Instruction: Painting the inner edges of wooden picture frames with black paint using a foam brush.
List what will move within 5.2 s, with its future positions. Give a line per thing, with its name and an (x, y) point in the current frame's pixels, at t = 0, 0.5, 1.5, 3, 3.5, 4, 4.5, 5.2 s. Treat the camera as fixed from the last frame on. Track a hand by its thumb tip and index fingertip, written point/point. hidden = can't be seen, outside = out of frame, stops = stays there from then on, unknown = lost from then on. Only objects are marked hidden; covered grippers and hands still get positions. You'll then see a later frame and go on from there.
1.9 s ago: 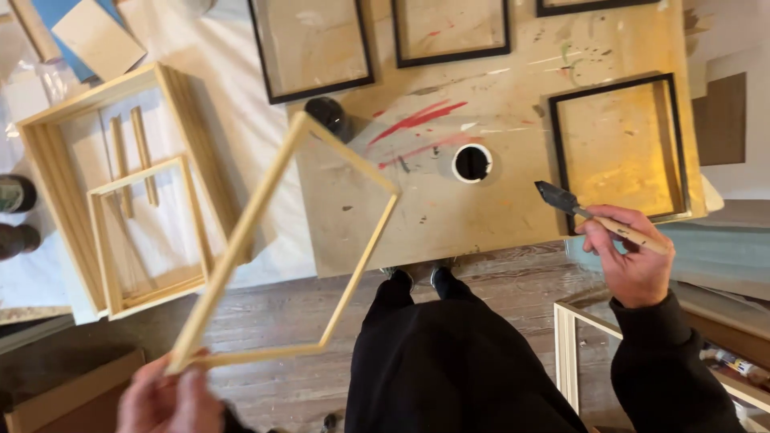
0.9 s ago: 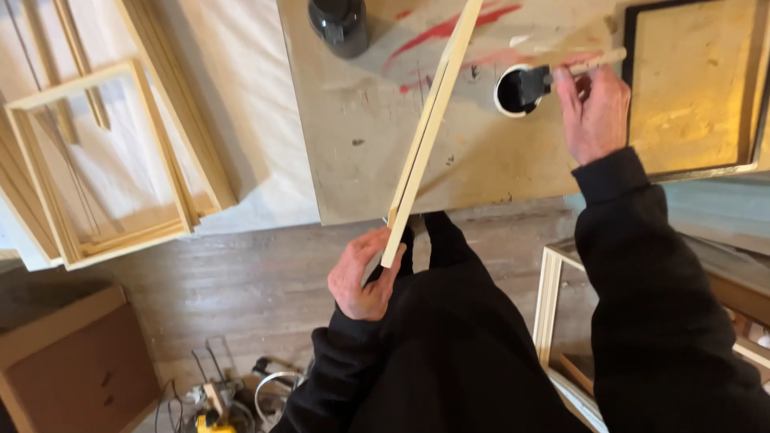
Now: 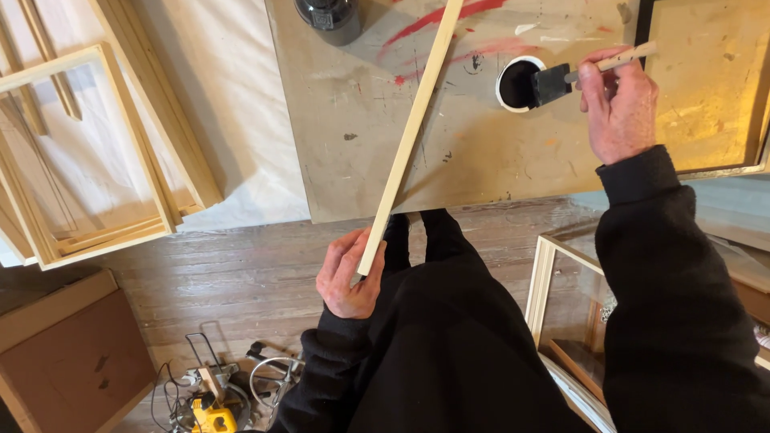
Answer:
light wooden picture frame: (413, 126) (414, 128) (395, 163) (394, 180) (398, 172) (404, 173) (410, 167) (407, 163)
foam brush with wooden handle: (581, 73) (577, 93) (426, 193) (391, 212) (390, 215) (426, 136) (437, 124) (431, 110)
left hand: (380, 244)/(369, 231) (378, 242)/(369, 229) (355, 272)/(348, 262) (363, 278)/(352, 266) (364, 276)/(353, 266) (367, 278)/(356, 265) stops
right hand: (586, 68)/(588, 73) (581, 86)/(587, 90) (421, 202)/(420, 192) (388, 221)/(387, 207) (387, 220)/(385, 206) (427, 142)/(428, 137) (436, 137)/(436, 126) (427, 128)/(427, 119)

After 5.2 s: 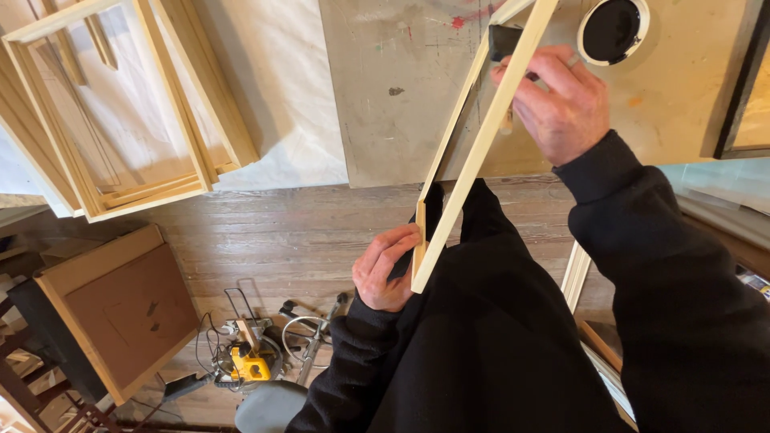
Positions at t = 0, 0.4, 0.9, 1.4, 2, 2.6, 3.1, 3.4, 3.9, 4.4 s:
light wooden picture frame: (474, 130) (475, 132) (472, 134) (469, 137) (468, 134) (466, 132) (469, 135) (473, 135) (502, 102) (501, 145)
foam brush with wooden handle: (507, 70) (509, 72) (504, 87) (492, 117) (466, 168) (455, 228) (465, 190) (539, 92) (617, 123) (529, 138)
left hand: (420, 250)/(415, 235) (419, 248)/(415, 232) (419, 246)/(414, 231) (418, 245)/(412, 229) (414, 242)/(410, 228) (416, 241)/(412, 227) (417, 244)/(413, 228) (418, 245)/(417, 231) (464, 220)/(477, 166) (473, 197)/(484, 143)
right hand: (499, 90)/(501, 80) (502, 92)/(503, 78) (501, 111)/(495, 94) (497, 140)/(487, 129) (478, 179)/(465, 165) (471, 228)/(453, 217) (462, 200)/(471, 183) (535, 97)/(539, 99) (612, 111)/(619, 108) (526, 142)/(526, 135)

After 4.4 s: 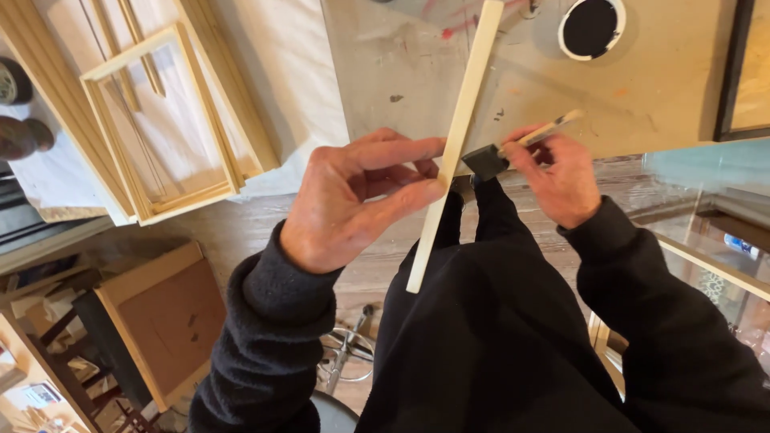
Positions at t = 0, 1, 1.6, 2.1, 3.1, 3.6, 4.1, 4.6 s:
light wooden picture frame: (455, 147) (456, 141) (456, 140) (453, 137) (453, 137) (450, 135) (443, 138) (444, 136)
foam brush with wooden handle: (515, 146) (494, 178) (511, 75) (494, 96) (491, 89) (484, 97) (469, 166) (464, 207)
right hand: (511, 149)/(513, 143) (480, 178)/(474, 165) (504, 78)/(503, 72) (486, 125)/(482, 108) (491, 123)/(477, 107) (492, 125)/(478, 109) (490, 177)/(470, 163) (481, 209)/(462, 197)

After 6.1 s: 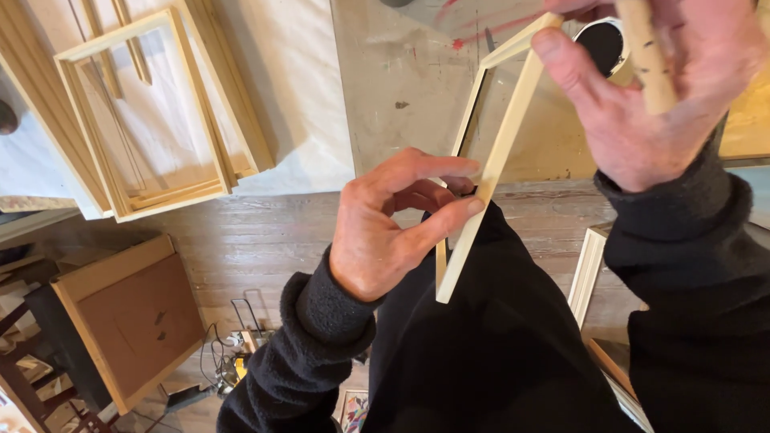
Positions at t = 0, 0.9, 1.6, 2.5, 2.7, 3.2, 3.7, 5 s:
light wooden picture frame: (486, 154) (499, 164) (492, 135) (485, 143) (483, 142) (483, 142) (488, 143) (490, 134)
foam brush with wooden handle: (638, 30) (670, 23) (573, 155) (502, 167) (492, 182) (497, 169) (516, 133) (516, 85)
left hand: (465, 207)/(466, 171) (447, 243)/(449, 231) (454, 204)/(461, 183) (466, 201)/(470, 180) (463, 199)/(467, 179) (462, 200)/(467, 176) (464, 204)/(467, 179) (462, 207)/(465, 183)
right hand: (615, 45)/(627, 13) (601, 35)/outside (577, 144)/(580, 144) (487, 184)/(491, 173) (483, 191)/(485, 183) (488, 182)/(494, 175) (514, 138)/(524, 140) (517, 106)/(513, 88)

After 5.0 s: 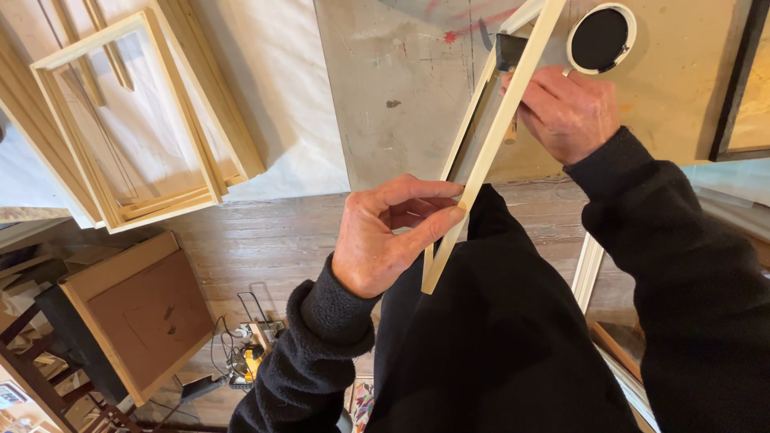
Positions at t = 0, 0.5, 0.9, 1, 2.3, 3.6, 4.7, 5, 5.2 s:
foam brush with wooden handle: (510, 78) (506, 81) (506, 94) (501, 115) (478, 173) (500, 127) (643, 4) (645, 5) outside
left hand: (454, 216)/(457, 190) (456, 214)/(457, 191) (455, 214)/(457, 191) (454, 214)/(456, 190) (451, 211)/(453, 187) (453, 214)/(455, 190) (415, 232)/(417, 217) (429, 237)/(430, 224) (434, 249)/(436, 236)
right hand: (512, 100)/(506, 82) (506, 106)/(502, 90) (512, 119)/(506, 101) (517, 124)/(509, 109) (500, 190)/(483, 178) (505, 131)/(517, 128) (598, 2)/outside (588, 9)/outside outside

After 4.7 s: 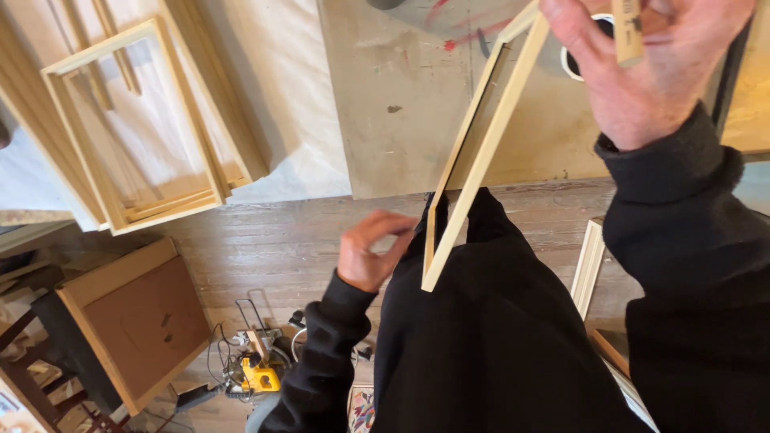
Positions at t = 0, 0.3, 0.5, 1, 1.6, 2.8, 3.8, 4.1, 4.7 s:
light wooden picture frame: (478, 138) (483, 142) (491, 143) (494, 156) (474, 157) (464, 155) stops
foam brush with wooden handle: (626, 18) (628, 20) (666, 9) (658, 114) (517, 148) (464, 180) (506, 98) (512, 100) (493, 105)
left hand: (413, 233)/(415, 218) (427, 240)/(428, 226) (432, 250)/(434, 237) (451, 246)/(459, 215) (452, 228)/(458, 195) (442, 230)/(445, 198) stops
right hand: (585, 16)/outside (577, 23)/(610, 9) (631, 1)/outside (660, 99)/(665, 101) (507, 154)/(509, 148) (463, 173)/(463, 165) (501, 91)/(503, 88) (516, 99)/(517, 89) (483, 123)/(482, 110)

